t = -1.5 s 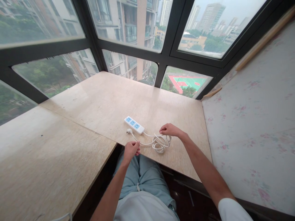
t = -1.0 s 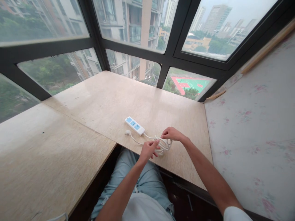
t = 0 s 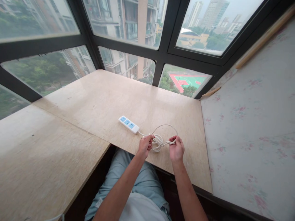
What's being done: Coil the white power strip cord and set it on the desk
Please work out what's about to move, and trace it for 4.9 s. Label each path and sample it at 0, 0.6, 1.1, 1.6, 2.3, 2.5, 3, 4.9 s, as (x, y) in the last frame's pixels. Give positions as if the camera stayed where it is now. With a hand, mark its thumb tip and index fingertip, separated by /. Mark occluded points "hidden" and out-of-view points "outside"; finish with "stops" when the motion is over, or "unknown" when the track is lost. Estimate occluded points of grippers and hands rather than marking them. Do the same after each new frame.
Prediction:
white power strip with cord: (129, 124) (129, 124) (129, 122) (129, 122) (128, 121) (122, 121) (107, 117) (101, 120)
left hand: (154, 135)/(153, 138) (154, 136)/(152, 140) (154, 136)/(153, 139) (152, 132)/(153, 135) (144, 130)/(147, 129) (137, 128)/(137, 130) (123, 121)/(124, 122) (156, 139)/(156, 135)
right hand: (177, 137)/(176, 137) (154, 131)/(151, 130) (168, 122)/(167, 122) (186, 127)/(186, 129) (183, 135)/(183, 136) (187, 132)/(187, 133) (189, 121)/(192, 122) (144, 136)/(144, 136)

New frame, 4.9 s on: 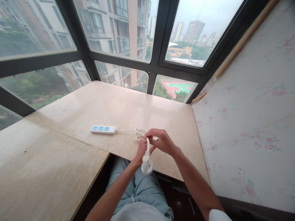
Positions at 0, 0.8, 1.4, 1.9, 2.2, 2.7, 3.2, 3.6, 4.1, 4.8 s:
left hand: (155, 144)/(154, 140) (139, 136)/(143, 137) (146, 143)/(145, 140) (148, 134)/(149, 133) (149, 133)/(150, 133) (148, 130)/(148, 131) (148, 132)/(149, 130) (147, 132)/(148, 127) (148, 132)/(150, 130) (145, 129)/(147, 128)
right hand: (144, 140)/(144, 140) (155, 143)/(154, 138) (151, 138)/(151, 138) (154, 136)/(154, 135) (151, 132)/(152, 133) (154, 135)/(154, 133) (157, 136)/(156, 136) (157, 139)/(156, 139) (151, 135)/(152, 135) (159, 143)/(160, 144)

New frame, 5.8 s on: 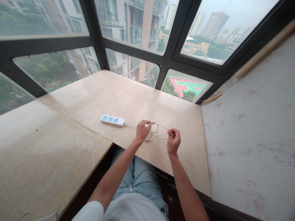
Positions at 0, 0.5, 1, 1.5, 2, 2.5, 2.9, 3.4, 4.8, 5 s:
white power strip with cord: (112, 120) (112, 121) (113, 121) (111, 120) (107, 119) (105, 119) (106, 119) (105, 118) stops
left hand: (151, 124)/(151, 123) (150, 125)/(151, 124) (153, 131)/(153, 128) (149, 134)/(148, 134) (145, 130)/(145, 129) (141, 132)/(141, 124) (135, 133)/(133, 123) (134, 129)/(137, 123) (128, 136)/(127, 137) (127, 137)/(127, 138)
right hand: (170, 131)/(170, 131) (179, 138)/(180, 138) (185, 136)/(184, 139) (207, 125)/(209, 128) (224, 116)/(229, 120) (203, 115)/(204, 118) (188, 109)/(188, 110) (171, 111)/(171, 108) (151, 137)/(150, 130) (140, 143)/(139, 134)

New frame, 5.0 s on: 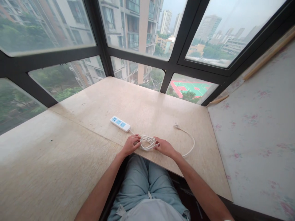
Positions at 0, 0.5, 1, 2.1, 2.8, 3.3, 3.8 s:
white power strip with cord: (120, 123) (120, 124) (123, 127) (125, 127) (130, 127) (136, 129) (134, 129)
left hand: (140, 142)/(141, 143) (140, 144)/(142, 142) (141, 141)/(141, 142) (152, 143)/(151, 144) (159, 138)/(157, 140) (165, 135)/(162, 136) (161, 141)/(160, 138)
right hand: (154, 148)/(152, 139) (162, 143)/(160, 144) (169, 140)/(168, 140) (175, 146)/(171, 144) (179, 147)/(176, 143) (166, 143)/(164, 143) (166, 145)/(165, 146)

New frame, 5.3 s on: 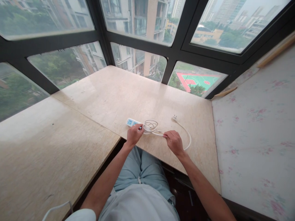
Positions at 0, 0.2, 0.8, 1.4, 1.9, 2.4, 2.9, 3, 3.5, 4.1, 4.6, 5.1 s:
white power strip with cord: (137, 125) (140, 125) (137, 124) (143, 127) (172, 131) (182, 135) (189, 158) (189, 158) (188, 154) (191, 152) (187, 150) (168, 144)
left hand: (143, 128)/(144, 126) (144, 128)/(145, 126) (145, 130)/(146, 128) (143, 128)/(144, 126) (141, 126)/(140, 124) (142, 127)/(140, 126) (142, 127)/(141, 125) (143, 127)/(141, 125) (148, 130)/(147, 125) (153, 123)/(147, 117) (147, 124)/(148, 123) (144, 125)/(142, 119)
right hand: (164, 135)/(164, 136) (168, 137)/(167, 138) (152, 139)/(153, 139) (159, 135)/(157, 137) (191, 133)/(192, 133) (194, 130)/(196, 131) (193, 129)/(189, 134) (191, 130)/(186, 136) (191, 128)/(189, 136) (193, 129)/(193, 132) (188, 131)/(188, 133) (177, 129)/(175, 129)

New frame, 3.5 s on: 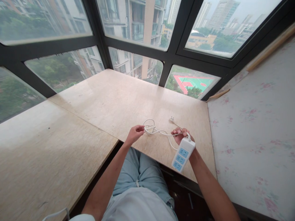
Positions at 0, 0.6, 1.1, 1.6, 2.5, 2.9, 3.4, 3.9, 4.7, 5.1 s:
white power strip with cord: (183, 154) (187, 152) (183, 151) (165, 145) (158, 145) (144, 145) (116, 137) (103, 124) (103, 123) (105, 122)
left hand: (145, 132)/(145, 127) (150, 125)/(144, 119) (145, 126)/(146, 125) (141, 128)/(140, 121) (156, 154)/(157, 140) (139, 148)/(146, 140) (116, 141)/(120, 134) (105, 129)/(104, 122) (139, 122)/(139, 121) (153, 127)/(151, 127)
right hand: (187, 129)/(186, 137) (190, 130)/(190, 133) (184, 132)/(185, 134) (174, 130)/(173, 131) (174, 134)/(173, 132) (160, 135)/(159, 131) (173, 124)/(174, 125) (184, 125)/(184, 127) (168, 127)/(162, 121) (157, 137)/(149, 134)

